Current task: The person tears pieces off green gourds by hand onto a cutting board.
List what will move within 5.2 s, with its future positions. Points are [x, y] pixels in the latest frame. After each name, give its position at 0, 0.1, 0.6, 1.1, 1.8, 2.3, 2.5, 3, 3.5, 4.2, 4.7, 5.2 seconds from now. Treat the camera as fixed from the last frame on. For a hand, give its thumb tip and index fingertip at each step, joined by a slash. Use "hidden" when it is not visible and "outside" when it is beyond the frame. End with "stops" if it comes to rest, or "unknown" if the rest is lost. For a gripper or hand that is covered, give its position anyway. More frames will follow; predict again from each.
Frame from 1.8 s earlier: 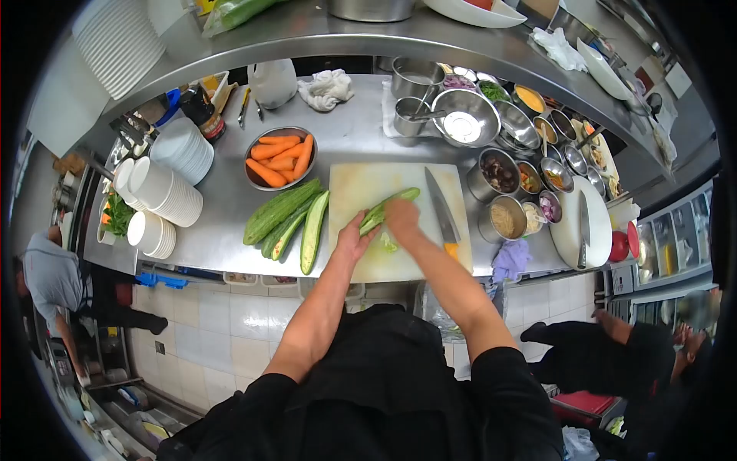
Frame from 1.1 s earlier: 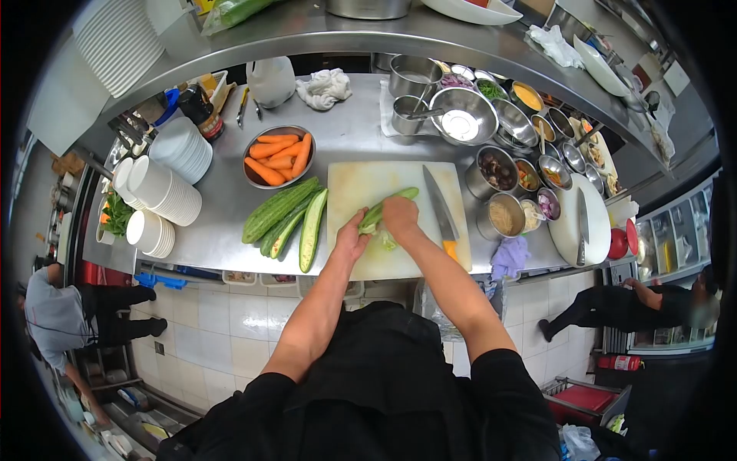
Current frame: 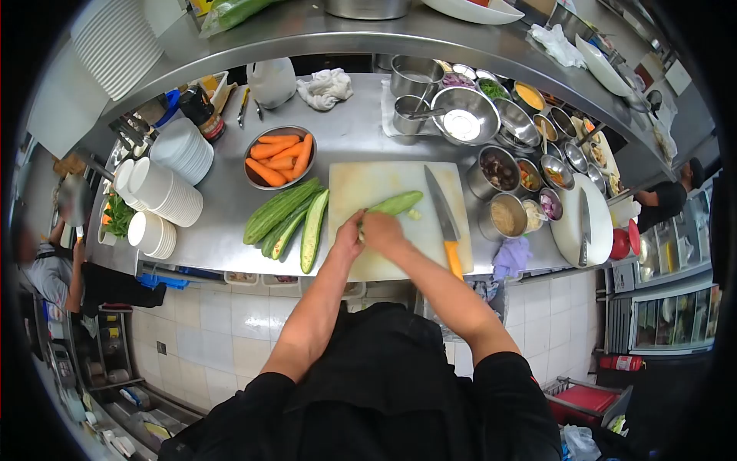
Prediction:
green gourd half: [390, 206] [385, 210] [389, 210] [394, 204] [385, 212] [392, 207] [395, 206] [394, 207] [397, 206] [386, 198] [390, 199] [297, 190]
small metal spoon: hidden hidden hidden hidden [423, 224] [420, 240] hidden hidden hidden [403, 221] [401, 226] [399, 232]
left hand: [361, 212]/[370, 209] [362, 210]/[372, 209] [361, 214]/[370, 211] [361, 214]/[369, 210] [356, 211]/[373, 209] [351, 206]/[377, 205] [351, 207]/[378, 205] [350, 206]/[377, 205] [364, 209]/[379, 210] [359, 200]/[375, 199] [362, 200]/[375, 200] [277, 216]/[273, 206]
right hand: [369, 227]/[371, 228] [389, 211]/[391, 212] [417, 194]/[417, 194] [375, 223]/[377, 224] [383, 224]/[386, 213] [375, 239]/[379, 236] [378, 226]/[381, 225] [398, 237]/[401, 234] [370, 237]/[374, 235] [410, 226]/[411, 224] [382, 236]/[384, 237] [406, 234]/[407, 234]

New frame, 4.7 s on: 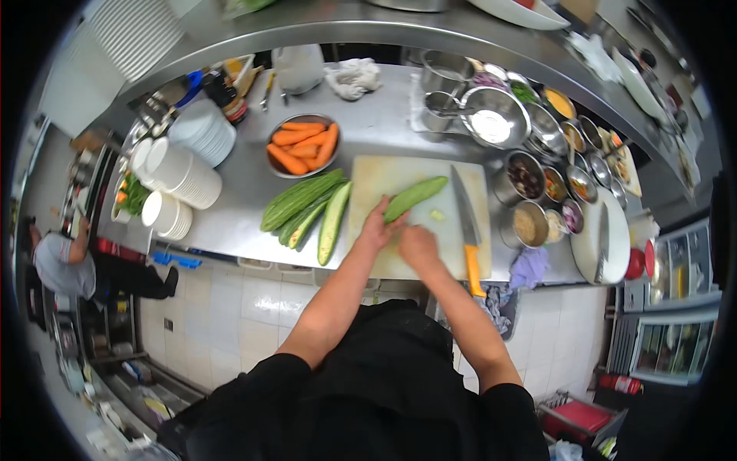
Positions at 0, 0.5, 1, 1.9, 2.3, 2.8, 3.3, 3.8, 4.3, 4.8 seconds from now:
green gourd half: [413, 197] [319, 181] [248, 199] stops
green gourd half: [333, 221] [333, 221] [333, 221] [387, 207] [382, 211] [398, 200] [393, 207] [401, 201] [397, 205] [405, 203]
small metal spoon: [424, 227] [421, 233] [412, 232] [452, 226] [439, 191] [422, 213] hidden hidden hidden hidden
left hand: [386, 196]/[398, 198] [298, 207]/[293, 196] [231, 225]/[227, 225] [381, 233]/[380, 219] [364, 213]/[371, 210] [370, 212]/[375, 208] [370, 210]/[379, 207] [373, 213]/[382, 208] stops
right hand: [403, 236]/[405, 237] [429, 236]/[429, 236] [419, 235]/[420, 235] [418, 201]/[419, 200] [402, 196]/[404, 192] [375, 237]/[376, 225] [433, 225]/[437, 218] [378, 235]/[379, 236] [392, 223]/[395, 225] [377, 237]/[380, 237]

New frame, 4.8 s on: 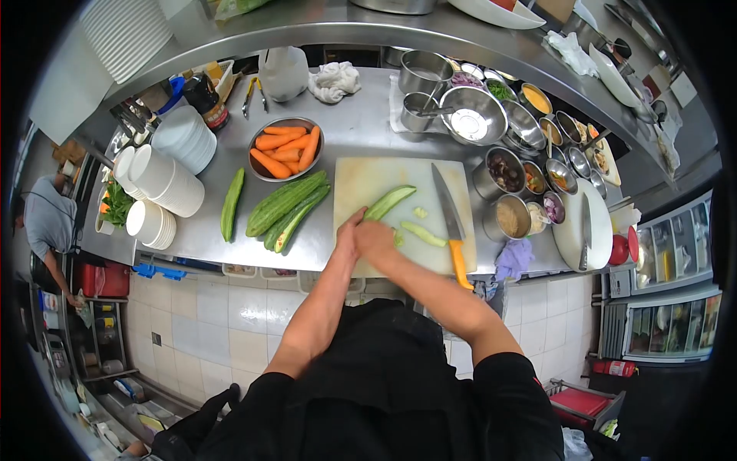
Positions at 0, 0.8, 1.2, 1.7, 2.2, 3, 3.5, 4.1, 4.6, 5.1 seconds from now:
green gourd half: [388, 202] [380, 204] [378, 209] [384, 201] [383, 201] [377, 210] [376, 212] [388, 204] stops
left hand: [361, 212]/[367, 207] [361, 209]/[370, 205] [362, 209]/[370, 205] [361, 211]/[372, 207] [357, 211]/[368, 208] [361, 210]/[370, 206] [361, 210]/[370, 207] [338, 205]/[371, 206] [340, 206]/[372, 204] [349, 203]/[375, 204]
right hand: [363, 236]/[366, 236] [376, 209]/[379, 213] [382, 209]/[385, 210] [361, 231]/[363, 234] [372, 223]/[374, 221] [391, 204]/[391, 203] [383, 210]/[385, 211] [362, 239]/[365, 229] [383, 226]/[385, 224] [392, 238]/[394, 235]

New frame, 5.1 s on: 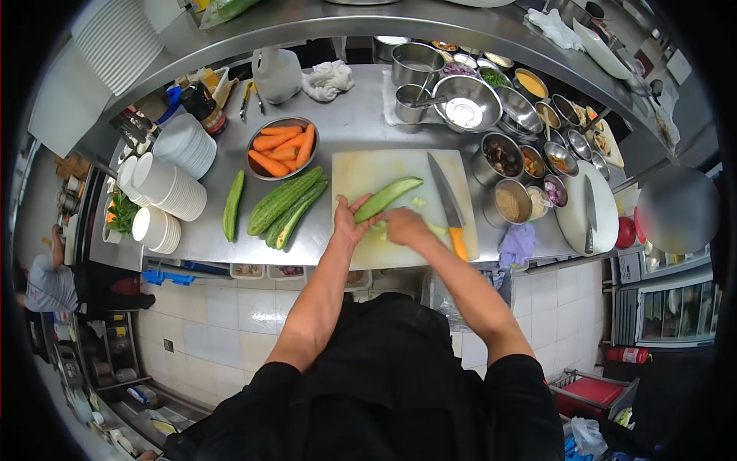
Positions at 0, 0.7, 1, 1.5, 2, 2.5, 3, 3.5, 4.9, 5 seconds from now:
green gourd half: [386, 197] [388, 175] [365, 200] [367, 186] [371, 191] [372, 189] [372, 185] [372, 188] [376, 192] [381, 190]
small metal spoon: [386, 220] [407, 169] hidden hidden hidden hidden hidden hidden hidden hidden
left hand: [346, 196]/[371, 195] [359, 167]/[355, 166] [343, 205]/[357, 206] [350, 203]/[357, 201] [352, 200]/[356, 196] [351, 199]/[359, 197] [351, 201]/[361, 199] [352, 203]/[360, 202] [361, 200]/[366, 199] [361, 199]/[366, 199]
right hand: [389, 228]/[392, 225] [391, 170]/[395, 183] [386, 200]/[389, 199] [358, 226]/[361, 224] [379, 197]/[380, 197] [375, 201]/[377, 202] [362, 210]/[366, 208] [366, 218]/[367, 217] [383, 196]/[384, 196] [376, 204]/[377, 204]

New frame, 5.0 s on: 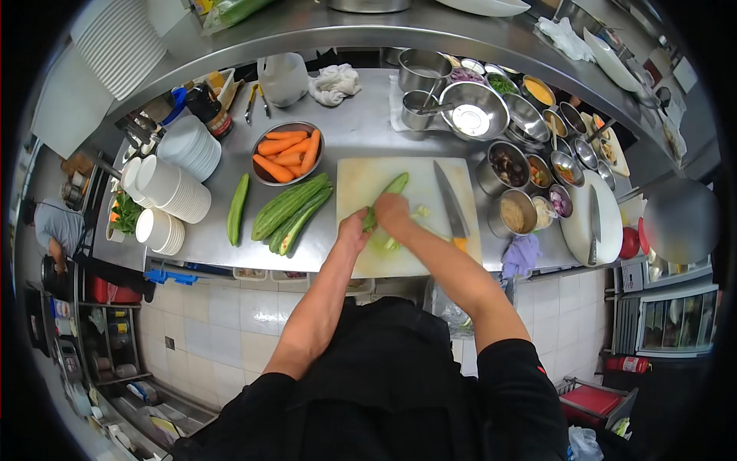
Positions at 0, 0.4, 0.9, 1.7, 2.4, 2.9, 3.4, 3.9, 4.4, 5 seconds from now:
green gourd half: [386, 198] [382, 201] [382, 200] [384, 199] [381, 197] [384, 195] [289, 215] [235, 214] [245, 212] [245, 212]
green gourd half with orange seeds: [289, 204] [289, 204] [289, 204] [289, 204] [289, 204] [289, 204] [289, 204] [289, 204] [290, 197] [363, 205]
small metal spoon: hidden hidden hidden hidden [389, 215] [434, 249] [417, 216] [393, 218] [405, 220] [413, 192]
left hand: [365, 208]/[371, 207] [361, 206]/[369, 206] [339, 205]/[367, 207] [338, 203]/[371, 207] [342, 204]/[368, 206] [360, 203]/[367, 201] [288, 202]/[283, 200] [248, 205]/[240, 198] [278, 217]/[270, 205] [338, 212]/[347, 210]
right hand: [380, 213]/[381, 212] [385, 208]/[386, 208] [376, 220]/[382, 218] [366, 241]/[367, 239] [391, 221]/[392, 220] [388, 243]/[395, 237] [408, 223]/[426, 221] [386, 225]/[400, 221] [402, 225]/[411, 218] [377, 191]/[380, 190]

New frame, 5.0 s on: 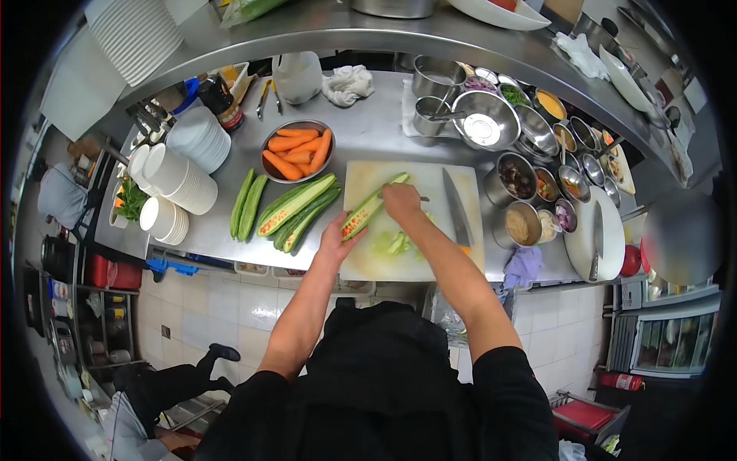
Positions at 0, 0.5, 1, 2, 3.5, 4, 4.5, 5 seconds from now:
green gourd half with orange seeds: [371, 207] [386, 198] [388, 203] [394, 205] [397, 195] [390, 197] [395, 195] [404, 197]
small metal spoon: [421, 198] [407, 207] [448, 262] [408, 213] hidden hidden hidden hidden
left hand: [345, 213]/[354, 212] [356, 210]/[362, 209] [361, 205]/[366, 204] [363, 209]/[373, 207] stops
right hand: [386, 195]/[389, 194] [362, 233]/[365, 222] [402, 237]/[411, 234] [415, 214]/[418, 215] [374, 223]/[377, 225] [383, 215]/[385, 213] [372, 229]/[376, 229] [370, 231]/[371, 228]

